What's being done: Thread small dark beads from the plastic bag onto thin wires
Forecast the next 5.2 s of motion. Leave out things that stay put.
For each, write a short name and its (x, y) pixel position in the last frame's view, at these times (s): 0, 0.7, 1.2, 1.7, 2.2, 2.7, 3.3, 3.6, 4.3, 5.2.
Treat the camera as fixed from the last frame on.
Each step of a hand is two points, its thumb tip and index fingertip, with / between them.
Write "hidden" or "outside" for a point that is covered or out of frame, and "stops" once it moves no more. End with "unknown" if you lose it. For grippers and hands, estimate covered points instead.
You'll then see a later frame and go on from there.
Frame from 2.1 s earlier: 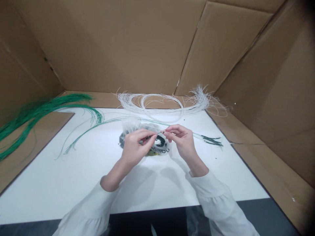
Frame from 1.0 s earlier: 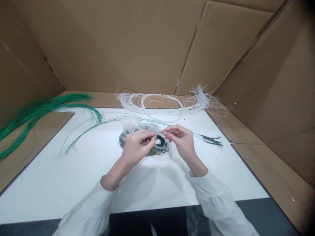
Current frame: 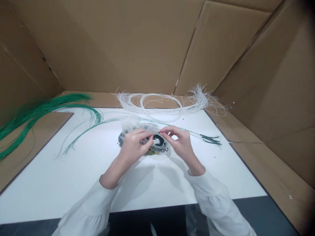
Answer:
thin white wire: (156, 134) (156, 136) (155, 132) (145, 126) (145, 126) (152, 130) (149, 127) (147, 127) (154, 130) (157, 134)
left hand: (152, 137)/(157, 135) (157, 141)/(160, 136) (152, 134)/(152, 133) (145, 123)/(152, 126) (146, 123)/(147, 124) (152, 130)/(154, 134) (150, 129)/(154, 131) (148, 128)/(152, 130) (153, 132)/(158, 134) (156, 137)/(160, 135)
right hand: (162, 133)/(160, 133) (158, 136)/(160, 138) (163, 129)/(162, 131) (157, 140)/(157, 140) (160, 136)/(158, 137) (160, 133)/(160, 129) (152, 143)/(144, 140) (151, 148)/(142, 145) (162, 133)/(162, 132) (162, 136)/(162, 132)

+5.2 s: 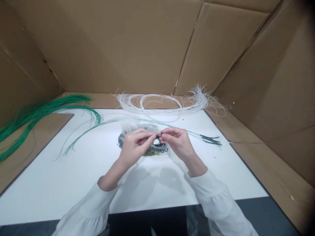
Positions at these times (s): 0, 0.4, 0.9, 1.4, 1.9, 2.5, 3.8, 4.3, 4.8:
left hand: (156, 138)/(159, 135) (156, 137)/(159, 137) (156, 137)/(158, 137) (156, 136)/(159, 135) (156, 137)/(158, 137) (155, 137)/(158, 137) (154, 139)/(159, 138) (155, 140)/(159, 140) (154, 140)/(158, 142)

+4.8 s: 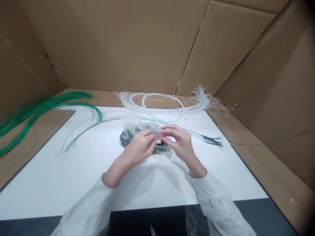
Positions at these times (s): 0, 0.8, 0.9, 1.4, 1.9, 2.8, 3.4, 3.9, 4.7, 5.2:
thin white wire: (158, 135) (158, 135) (158, 135) (158, 134) (159, 135) (159, 133) (157, 130) (153, 129) (159, 132) (159, 133)
left hand: (156, 139)/(160, 141) (156, 136)/(157, 137) (156, 135)/(156, 138) (155, 137)/(155, 137) (158, 136)/(159, 137) (155, 135)/(157, 134) (152, 132)/(153, 134) (153, 130)/(152, 132) (157, 135)/(155, 136) (157, 136)/(156, 137)
right hand: (161, 138)/(159, 134) (162, 136)/(161, 137) (162, 136)/(161, 136) (164, 133)/(165, 135) (162, 135)/(161, 136) (165, 131)/(165, 133) (167, 128)/(165, 128) (155, 138)/(154, 139) (166, 133)/(166, 128) (166, 134)/(167, 131)

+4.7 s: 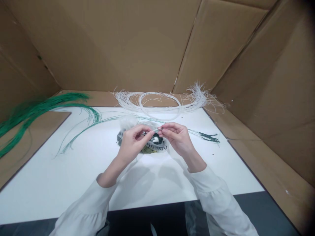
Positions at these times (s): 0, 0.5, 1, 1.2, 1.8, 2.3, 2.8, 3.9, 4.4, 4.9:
small dark bead: (161, 128) (161, 129) (163, 131) (163, 132) (163, 131) (163, 131) (162, 132) (157, 134) hidden hidden
left hand: (153, 133)/(152, 134) (154, 134)/(153, 135) (154, 134)/(153, 136) (155, 135)/(155, 136) (155, 135)/(154, 136) (155, 136)/(156, 137) (155, 136)/(157, 138) (153, 136)/(156, 137) (157, 137)/(158, 137) (148, 133)/(152, 131)
right hand: (162, 131)/(162, 126) (162, 132)/(164, 129) (163, 134)/(163, 130) (163, 135)/(163, 131) (163, 134)/(164, 131) (162, 133)/(164, 130) (162, 132)/(164, 129) (159, 135)/(159, 134) (158, 136)/(160, 137) (161, 129)/(160, 130)

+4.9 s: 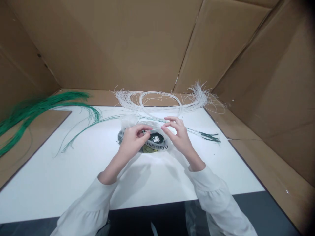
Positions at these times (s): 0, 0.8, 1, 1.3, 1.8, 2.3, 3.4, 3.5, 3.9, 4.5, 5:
thin white wire: (151, 130) (153, 129) (156, 131) stops
left hand: (149, 132)/(153, 131) (154, 130)/(152, 132) (155, 132)/(155, 133) (157, 134)/(158, 135) stops
right hand: (162, 129)/(161, 130) (157, 133)/(156, 134) (163, 130)/(163, 128) (165, 132)/(166, 131) (164, 132)/(164, 128) (162, 134)/(163, 131) stops

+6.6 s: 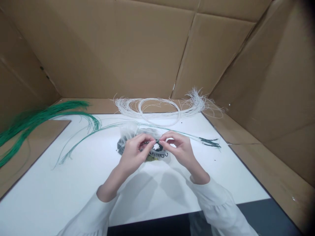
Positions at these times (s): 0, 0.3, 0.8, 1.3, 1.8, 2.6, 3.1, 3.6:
thin white wire: (156, 141) (157, 142) (154, 140) (151, 135) (152, 136) (152, 136) (156, 140) (157, 141)
left hand: (154, 142)/(154, 145) (158, 145)/(159, 142) (147, 145)/(149, 143) (151, 137)/(151, 140) (151, 138)/(152, 140) (151, 137)/(151, 139) (155, 142)/(155, 143) (156, 142)/(156, 143)
right hand: (161, 142)/(160, 142) (161, 143)/(160, 145) (163, 139)/(163, 142) (159, 143)/(157, 144) (154, 144)/(153, 146) (161, 137)/(162, 137) (165, 139)/(164, 135) (164, 142)/(164, 136)

